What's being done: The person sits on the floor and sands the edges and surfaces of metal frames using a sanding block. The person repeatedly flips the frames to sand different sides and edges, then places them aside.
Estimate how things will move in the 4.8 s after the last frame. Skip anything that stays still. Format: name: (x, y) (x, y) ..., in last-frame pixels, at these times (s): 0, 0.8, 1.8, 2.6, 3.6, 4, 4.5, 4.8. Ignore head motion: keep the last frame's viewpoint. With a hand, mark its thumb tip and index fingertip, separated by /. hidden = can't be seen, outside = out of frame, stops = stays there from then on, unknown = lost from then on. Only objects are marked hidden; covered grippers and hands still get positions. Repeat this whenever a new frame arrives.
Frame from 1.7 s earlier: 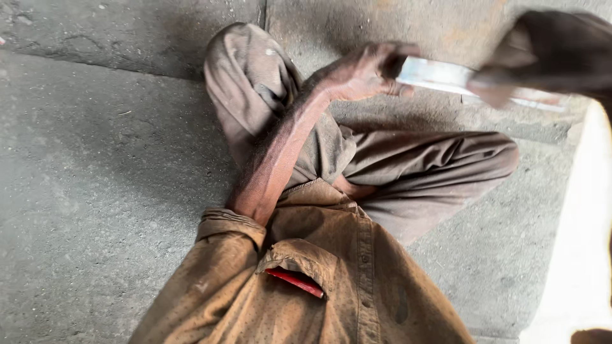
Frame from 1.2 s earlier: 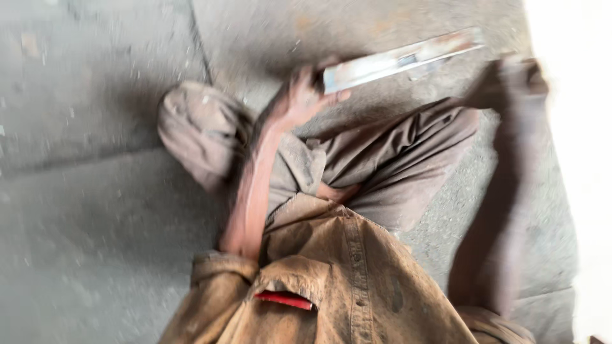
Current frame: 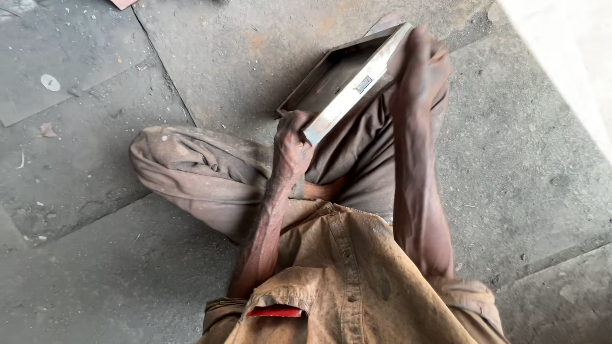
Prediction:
red metal panel with silver rim: (346, 81) (345, 62) (344, 38) (351, 17) (348, 16) (317, 30) (312, 25) (303, 15)
brown sandpaper piece: (404, 55) (360, 71) outside outside (274, 32) outside (451, 30) (427, 77)
left hand: (316, 126)/(310, 119) (316, 110)/(302, 101) (312, 83)/(298, 59) (316, 63)/(303, 43) (293, 53)/(277, 26) (287, 57)/(268, 12) (359, 3)/outside outside
right hand: (415, 33)/(411, 59) (368, 32)/(401, 21) (379, 19)/outside (371, 9)/outside (308, 53)/(282, 20) (399, 4)/outside (458, 37)/(452, 11) (441, 81)/(442, 66)

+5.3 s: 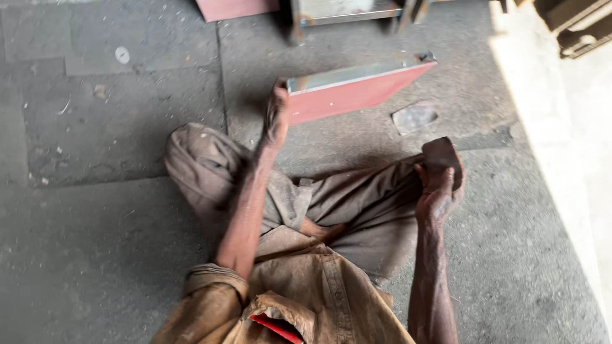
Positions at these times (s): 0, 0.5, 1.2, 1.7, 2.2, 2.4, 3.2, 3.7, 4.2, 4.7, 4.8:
red metal panel with silver rim: (356, 90) (352, 95) (356, 95) (372, 85) (375, 82) (369, 80) (383, 79) (377, 83) (375, 82) (360, 88) (362, 89)
brown sandpaper piece: (443, 161) (394, 62) (291, 104) (328, 92) (301, 101) (283, 97) (320, 88) (291, 103) (278, 102) (350, 73) (344, 74)
left hand: (282, 87)/(293, 86) (265, 92)/(287, 98) (287, 90)/(307, 101) (290, 87)/(306, 98) (291, 86)/(306, 97) (292, 86)/(307, 97) (300, 93)/(314, 104) (302, 91)/(316, 102) (301, 86)/(317, 97) (300, 90)/(317, 100) (299, 92)/(315, 102)
right hand: (450, 167)/(455, 155) (398, 89)/(391, 65) (311, 133)/(291, 113) (335, 127)/(303, 112) (323, 118)/(298, 118) (314, 118)/(292, 117) (323, 116)/(301, 105) (318, 125)/(308, 121) (292, 121)/(290, 117) (332, 102)/(332, 79) (325, 111)/(323, 85)

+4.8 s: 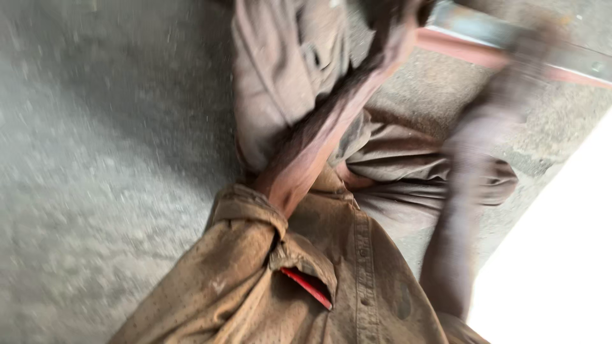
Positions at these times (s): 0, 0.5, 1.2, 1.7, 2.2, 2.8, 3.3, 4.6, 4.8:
red metal panel with silver rim: (502, 43) (499, 50) (498, 50) (486, 48) (481, 56) (485, 52) (480, 60) (472, 77) (457, 82)
brown sandpaper piece: (545, 31) (407, 9) (492, 30) (535, 61) (529, 57) (488, 105) (578, 92) (509, 123) (498, 124)
left hand: outside/(429, 8) outside outside (470, 36)/outside (470, 62)/(447, 28) (463, 50)/(452, 13) (490, 80)/(482, 45) (474, 94)/(474, 58) (463, 96)/(465, 60)
right hand: (469, 61)/(495, 16) (425, 76)/(446, 16) (467, 76)/(495, 31) (504, 82)/(546, 47) (488, 51)/(555, 43) (490, 124)/(502, 102) (558, 92)/(599, 66) (539, 106)/(530, 110) (534, 114)/(526, 110)

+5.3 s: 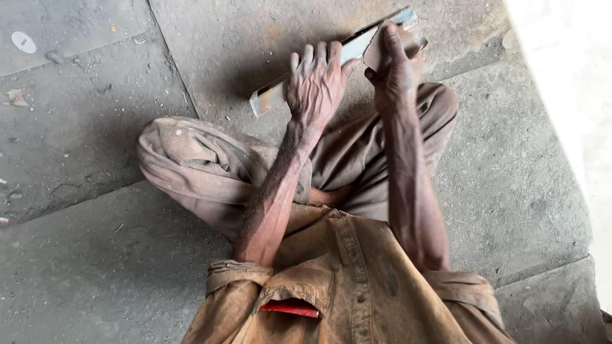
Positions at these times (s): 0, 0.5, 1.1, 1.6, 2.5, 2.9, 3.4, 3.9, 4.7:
red metal panel with silver rim: (339, 57) (339, 51) (336, 63) (332, 64) (320, 56) (322, 59) (317, 56) (319, 62) (296, 52)
brown sandpaper piece: (390, 48) (425, 56) (374, 21) (375, 20) (410, 41) (409, 36) (408, 41) (406, 38) (435, 102)
left hand: (355, 60)/(330, 42) (351, 57)/(331, 34) (331, 71)/(329, 52) (327, 70)/(326, 49) (329, 63)/(313, 43) (330, 65)/(315, 49) (324, 64)/(307, 47) (326, 69)/(309, 52) outside
right hand: (392, 30)/(399, 33) (423, 58)/(436, 52) (337, 47)/(377, 11) (351, 51)/(380, 20) (403, 24)/(414, 28) (396, 19)/(401, 25) (395, 23)/(401, 27) (396, 17)/(400, 23) (440, 107)/(440, 99)

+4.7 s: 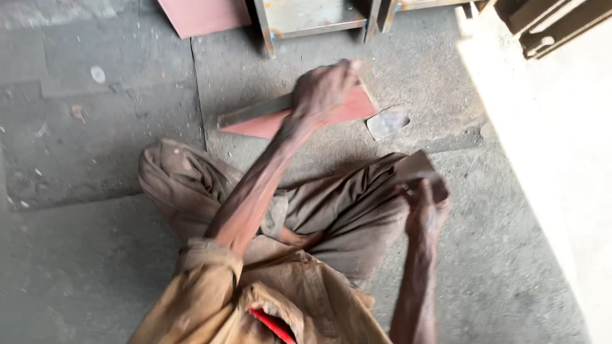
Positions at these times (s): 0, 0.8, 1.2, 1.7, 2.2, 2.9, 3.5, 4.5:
red metal panel with silver rim: (301, 113) (333, 123) (333, 119) (331, 120) (329, 121) (329, 128) (321, 148) (352, 134)
brown sandpaper piece: (421, 174) (387, 112) (396, 114) (330, 115) (374, 110) (386, 130) (383, 142) (323, 146)
left hand: (358, 69)/(349, 67) (304, 107)/(316, 114) (300, 97)/(311, 107) (294, 100)/(305, 105) (302, 100)/(309, 111) (280, 114)/(289, 125) (276, 140)/(289, 146) (318, 123)/(322, 124)
right hand: (424, 179)/(426, 172) (371, 132)/(369, 101) (372, 134)/(370, 106) (339, 150)/(338, 121) (358, 135)/(363, 97) (392, 152)/(393, 132) (385, 157)/(392, 132) (336, 165)/(340, 139)

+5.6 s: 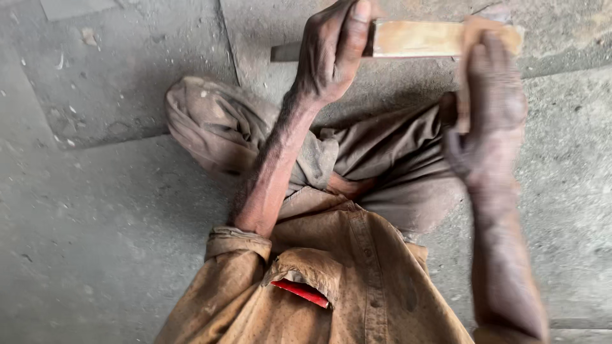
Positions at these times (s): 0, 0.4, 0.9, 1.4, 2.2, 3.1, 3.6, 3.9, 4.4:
red metal panel with silver rim: (416, 41) (411, 39) (408, 33) (397, 50) (397, 47) (399, 44) (411, 41) (366, 31) (374, 31)
brown sandpaper piece: (478, 59) (454, 51) (453, 42) (416, 56) (491, 40) (447, 42) (350, 40) (522, 68) hidden
left hand: (363, 17)/(369, 23) (384, 17)/(393, 17) (397, 11)/outside (336, 28)/(350, 41) (337, 26)/(350, 42) (336, 24)/(347, 36) (330, 24)/(351, 29) (265, 5)/(291, 12) (267, 10)/(300, 17)
right hand: (440, 96)/(460, 59) (429, 80)/(425, 42) (424, 73)/(415, 38) (452, 91)/(469, 40) (456, 79)/(477, 43) (435, 84)/(446, 48) (390, 91)/(400, 48) (547, 70)/(554, 40) (577, 199)/(582, 175)

